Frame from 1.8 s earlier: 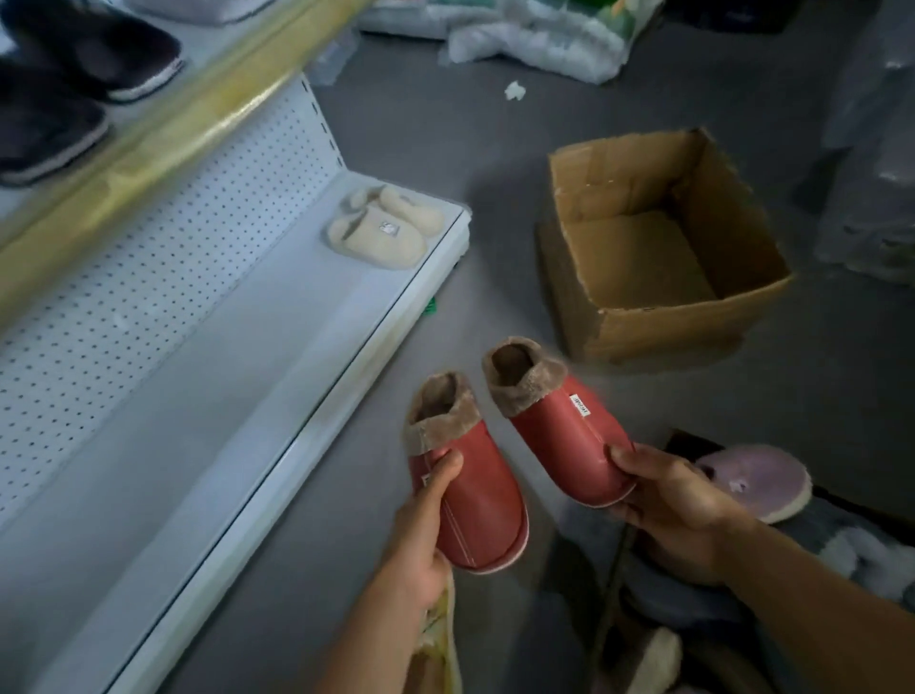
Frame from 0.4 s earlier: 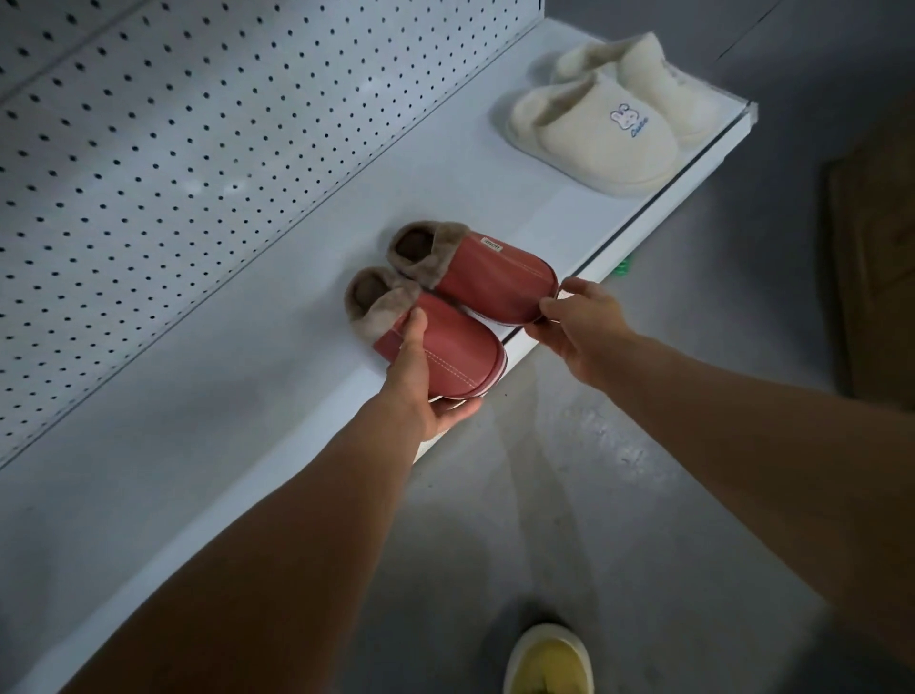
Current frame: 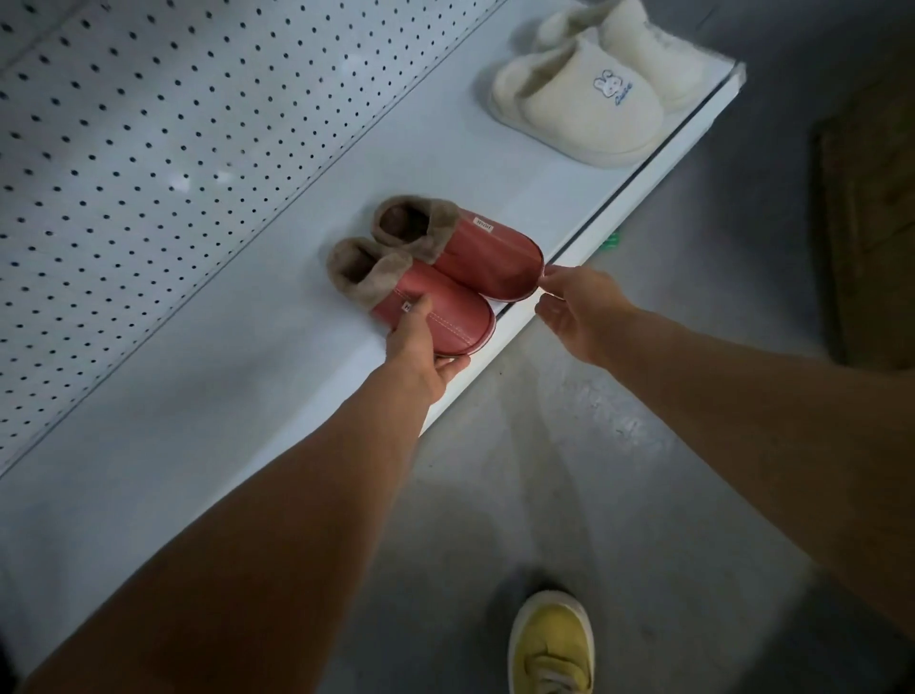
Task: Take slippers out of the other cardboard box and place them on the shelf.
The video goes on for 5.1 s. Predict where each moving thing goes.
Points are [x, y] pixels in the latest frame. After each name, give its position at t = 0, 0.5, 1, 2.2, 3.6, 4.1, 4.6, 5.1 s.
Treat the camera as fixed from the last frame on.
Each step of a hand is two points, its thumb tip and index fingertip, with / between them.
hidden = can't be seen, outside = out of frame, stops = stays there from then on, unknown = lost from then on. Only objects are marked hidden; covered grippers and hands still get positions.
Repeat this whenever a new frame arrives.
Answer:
left hand: [435, 291]/[431, 313] [501, 363]/[502, 363] outside outside outside outside outside outside
right hand: [534, 286]/[536, 272] [661, 364]/[636, 347] outside outside outside outside outside outside

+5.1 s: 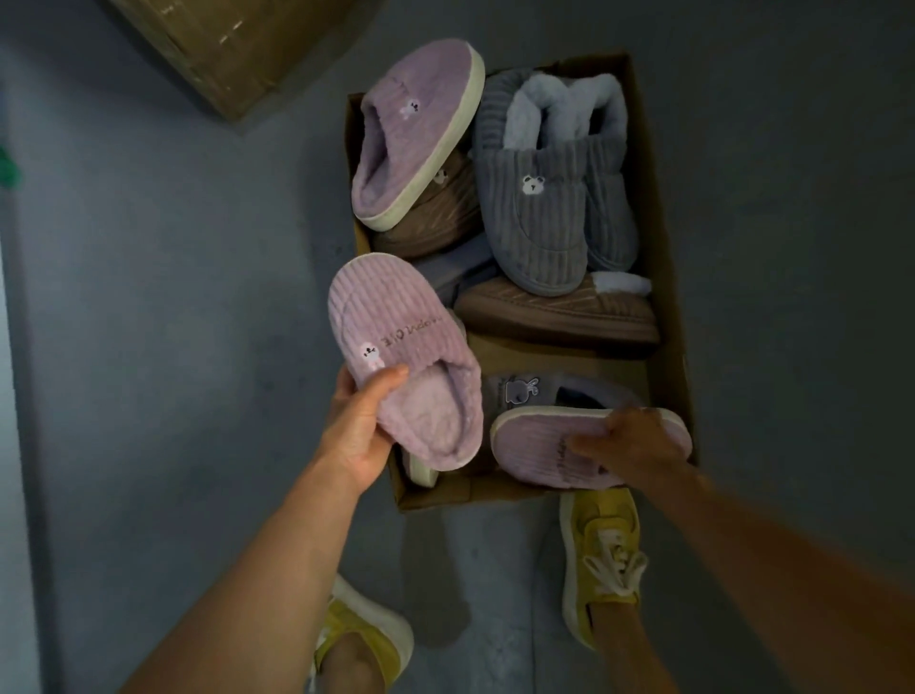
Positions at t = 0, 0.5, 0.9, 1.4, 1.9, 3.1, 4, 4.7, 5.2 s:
pink ribbed slipper: [406, 359] [356, 376] [269, 352] [254, 388] [208, 417] [364, 338] [39, 573] outside outside
pink ribbed slipper: [422, 469] [422, 469] [422, 469] [399, 413] [415, 394] [531, 268] [181, 397] outside outside
pink ribbed slipper: [586, 446] [548, 414] [508, 332] [478, 364] stops
left hand: [410, 373]/[394, 344] [365, 388]/[353, 363] [282, 366]/[280, 343] [264, 398]/[262, 372] [223, 425]/[225, 399] [363, 340]/[366, 329] [41, 562]/[120, 513] outside outside
right hand: [559, 434]/[599, 442] [578, 395]/[597, 365] [542, 328]/[574, 338] [394, 382]/[368, 348] [456, 392]/[409, 379] [560, 249]/[628, 215] [263, 403]/[272, 391] outside outside

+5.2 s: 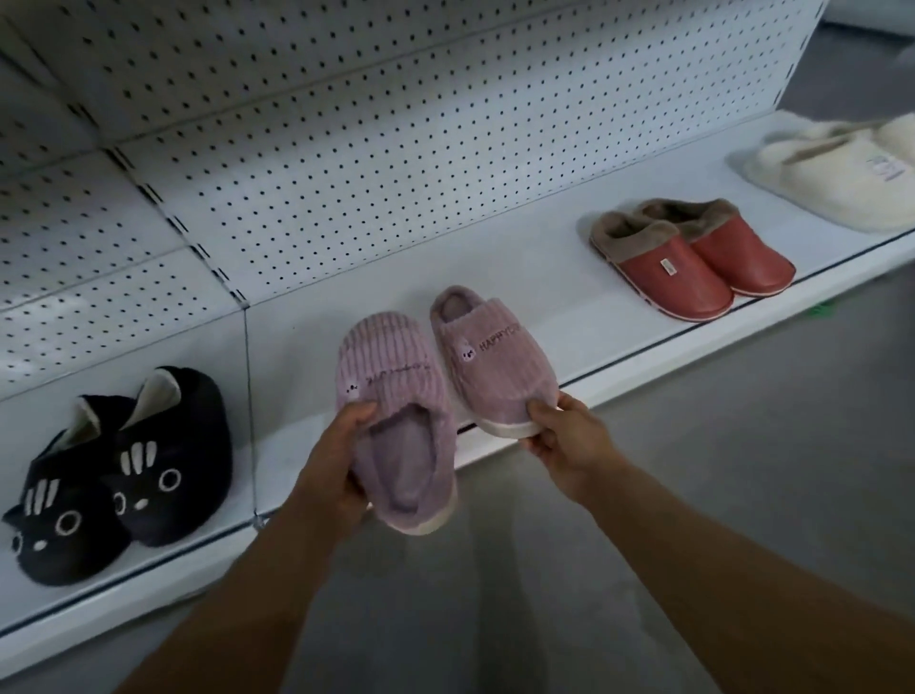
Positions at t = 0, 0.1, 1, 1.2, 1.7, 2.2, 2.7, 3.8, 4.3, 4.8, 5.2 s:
pink ribbed slipper: [397, 421] [393, 406] [492, 392] [577, 288] [533, 317] [524, 317] stops
pink ribbed slipper: [495, 361] [484, 357] [459, 328] [459, 328] [466, 344] [447, 334] [455, 342] stops
left hand: [385, 405]/[402, 401] [379, 393]/[394, 390] [481, 362]/[477, 362] [420, 324]/[418, 319] [505, 409]/[467, 317] [534, 365]/[522, 313] [867, 448]/[879, 440] outside outside outside outside
right hand: [525, 408]/[529, 397] [511, 398]/[521, 389] [570, 333]/[567, 351] [663, 314]/[648, 310] [555, 365]/[554, 387] [610, 363]/[590, 399] outside outside outside outside outside

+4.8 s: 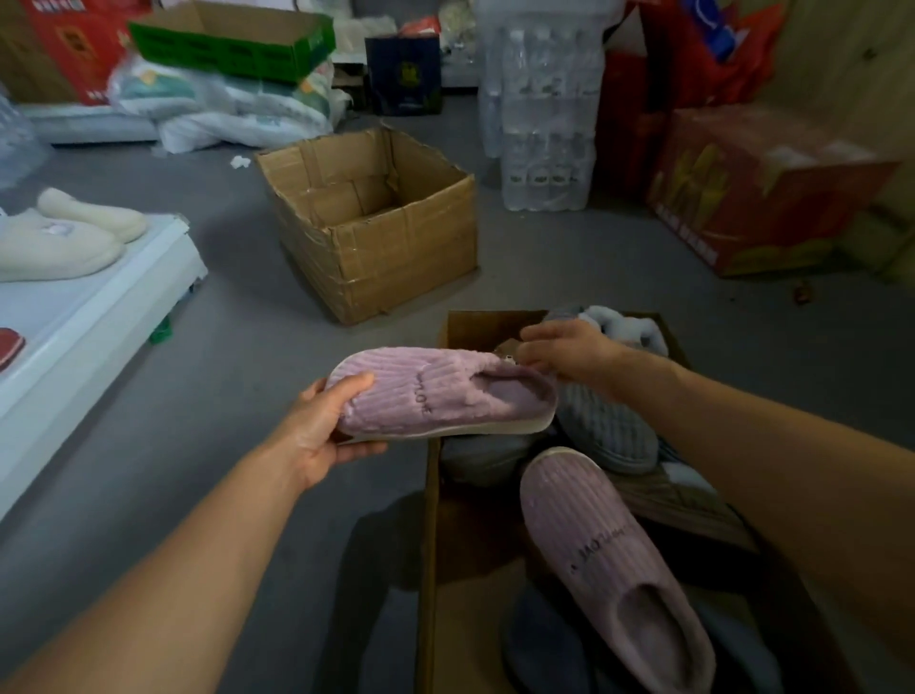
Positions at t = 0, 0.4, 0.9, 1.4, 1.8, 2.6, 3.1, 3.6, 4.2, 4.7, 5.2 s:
pink ribbed slipper: [612, 569] [607, 558] [556, 406] [417, 392] [413, 400] [17, 451] outside hidden hidden hidden hidden
pink ribbed slipper: [440, 393] [415, 386] [361, 364] [317, 387] [303, 380] outside outside hidden hidden hidden hidden
left hand: [375, 379]/[363, 377] [370, 407]/[371, 407] [341, 402]/[346, 400] [299, 427]/[306, 424] [303, 439]/[306, 431] outside outside unknown
right hand: [516, 352]/[512, 342] [578, 528]/[551, 455] [468, 432]/[440, 409] [433, 443]/[386, 420] [426, 433]/[464, 377] [66, 474]/[78, 475] outside unknown

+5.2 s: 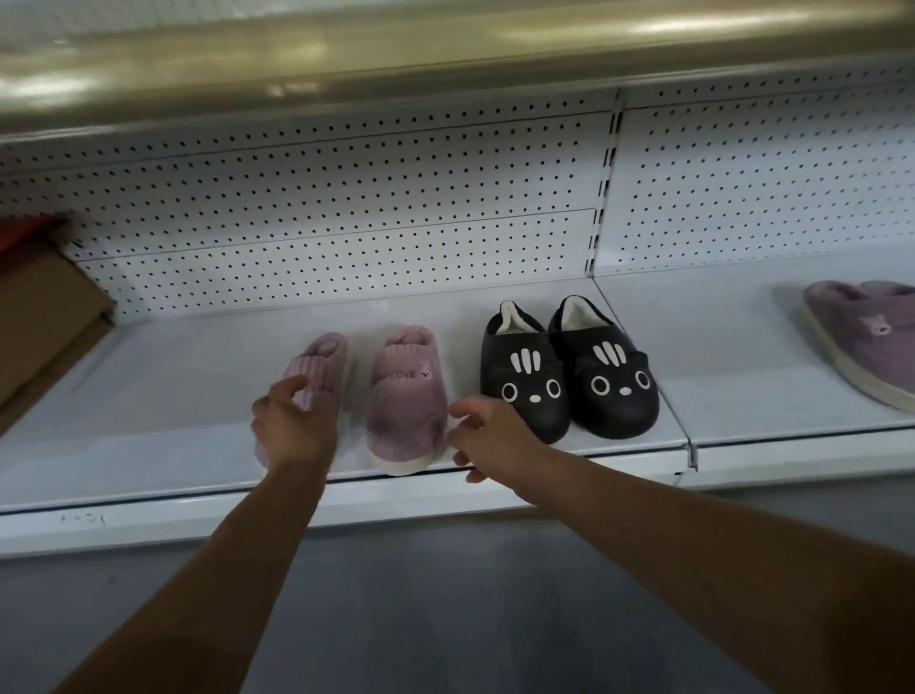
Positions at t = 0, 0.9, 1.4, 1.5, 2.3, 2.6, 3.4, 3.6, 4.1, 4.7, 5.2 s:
left hand: [320, 389]/[310, 380] outside unknown
right hand: [453, 435]/[446, 421] outside unknown

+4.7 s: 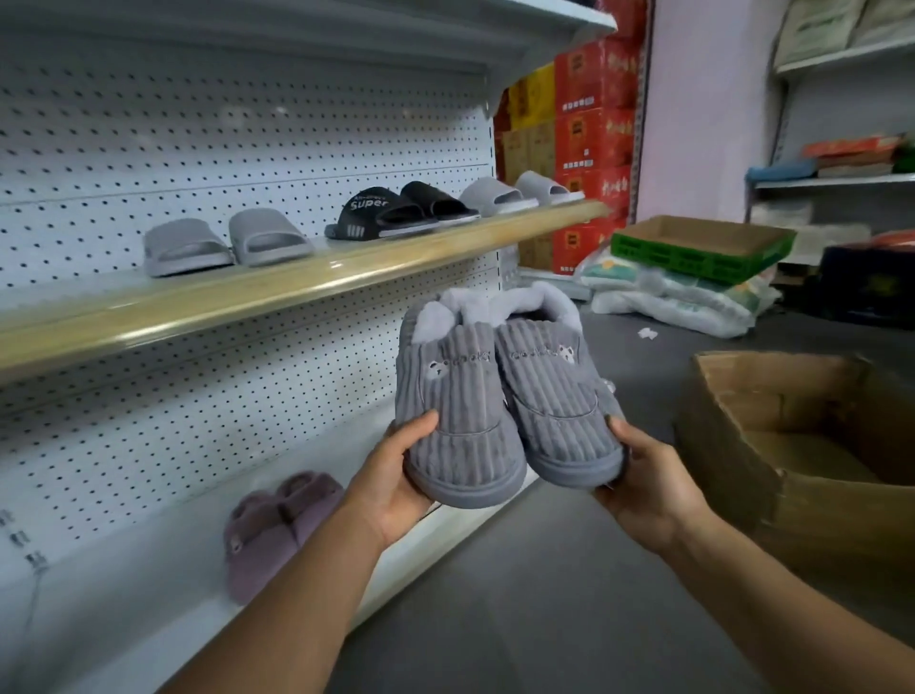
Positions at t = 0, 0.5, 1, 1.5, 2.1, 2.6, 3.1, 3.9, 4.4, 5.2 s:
gray ribbed slipper with white lining: [456, 399] [265, 407] outside outside outside outside outside hidden hidden hidden
gray ribbed slipper with white lining: [556, 386] [387, 379] outside outside outside outside outside hidden hidden hidden
left hand: [446, 423]/[449, 407] [265, 434]/[283, 410] outside outside outside outside outside [759, 646]/[767, 643] outside outside
right hand: [603, 421]/[581, 414] [478, 411]/[456, 398] [165, 357]/[156, 352] outside/[32, 245] outside/[12, 256] outside/[31, 252] [124, 311]/[124, 320] outside/[908, 687] outside outside

